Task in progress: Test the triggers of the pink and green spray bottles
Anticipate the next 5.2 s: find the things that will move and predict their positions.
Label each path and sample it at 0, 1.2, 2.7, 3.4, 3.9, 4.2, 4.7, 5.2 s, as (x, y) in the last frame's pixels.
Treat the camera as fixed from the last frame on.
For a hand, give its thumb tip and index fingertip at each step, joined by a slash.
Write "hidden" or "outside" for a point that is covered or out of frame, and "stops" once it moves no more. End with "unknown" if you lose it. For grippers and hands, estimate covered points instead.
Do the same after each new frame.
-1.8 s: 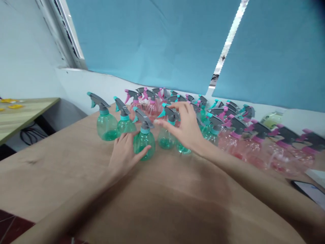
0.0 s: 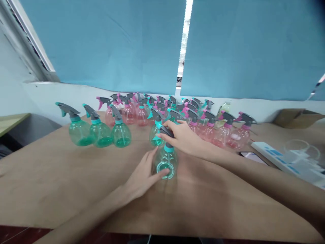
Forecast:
green spray bottle with grey head: (167, 155) (169, 156) hidden (206, 155) stops
right hand: (158, 134)/(162, 132) (161, 147)/(162, 148) unknown

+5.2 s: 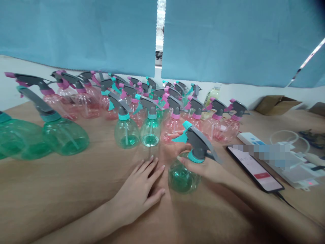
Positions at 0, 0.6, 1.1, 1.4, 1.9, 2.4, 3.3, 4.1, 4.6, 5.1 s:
right hand: (180, 157)/(179, 158) (181, 157)/(180, 158) (183, 158)/(181, 160) (183, 158)/(181, 160) (177, 158)/(175, 140) (182, 154)/(182, 142) (184, 150)/(187, 154) (186, 152)/(188, 156) (186, 152)/(183, 149) (191, 150)/(192, 148)

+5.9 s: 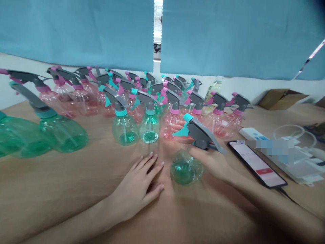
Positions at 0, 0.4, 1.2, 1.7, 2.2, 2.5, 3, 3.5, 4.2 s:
right hand: (186, 147)/(185, 146) (185, 146)/(189, 151) (184, 145)/(188, 149) (186, 146)/(190, 151) (186, 146)/(186, 144) (184, 144)/(185, 143) (183, 144)/(182, 136) (175, 149)/(173, 139) (176, 150)/(173, 146)

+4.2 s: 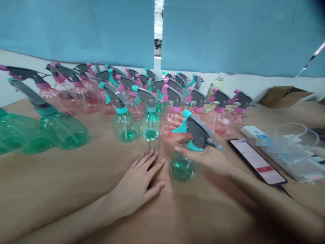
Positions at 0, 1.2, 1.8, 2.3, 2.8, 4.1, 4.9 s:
green spray bottle with grey head: (187, 155) (189, 156) (189, 156) (190, 158) (188, 157) (84, 144) (95, 127)
right hand: (177, 147)/(174, 143) (179, 151)/(170, 135) (185, 149)/(186, 151) (184, 151)/(180, 149) (180, 149)/(180, 152) (72, 122)/(85, 101) (107, 98)/(109, 87)

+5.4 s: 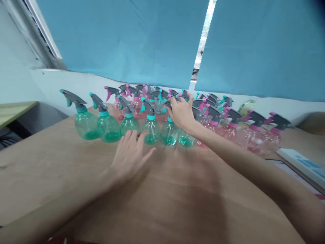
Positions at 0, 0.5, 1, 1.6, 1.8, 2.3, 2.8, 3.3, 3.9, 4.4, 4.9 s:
green spray bottle with grey head: (170, 127) (175, 144) (205, 160) (237, 164) (228, 160) stops
left hand: (154, 148)/(148, 136) (173, 173)/(167, 149) (223, 183)/(206, 150) (218, 177)/(215, 153) (200, 173)/(199, 153) (198, 172)/(198, 155) stops
right hand: (168, 107)/(169, 102) (175, 120)/(176, 113) (224, 167)/(221, 131) (240, 148)/(238, 146) (232, 147)/(223, 137) (231, 146)/(221, 137) (232, 146)/(227, 144) (231, 146)/(217, 132) (229, 146)/(217, 129) (230, 145)/(220, 139) (227, 146)/(218, 137)

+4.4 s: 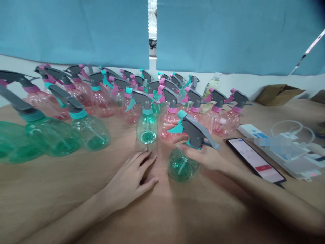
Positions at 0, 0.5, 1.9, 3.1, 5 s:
right hand: (180, 146)/(169, 139) (179, 146)/(169, 137) (183, 148)/(169, 132) (179, 146)/(177, 145) (179, 146)/(166, 136)

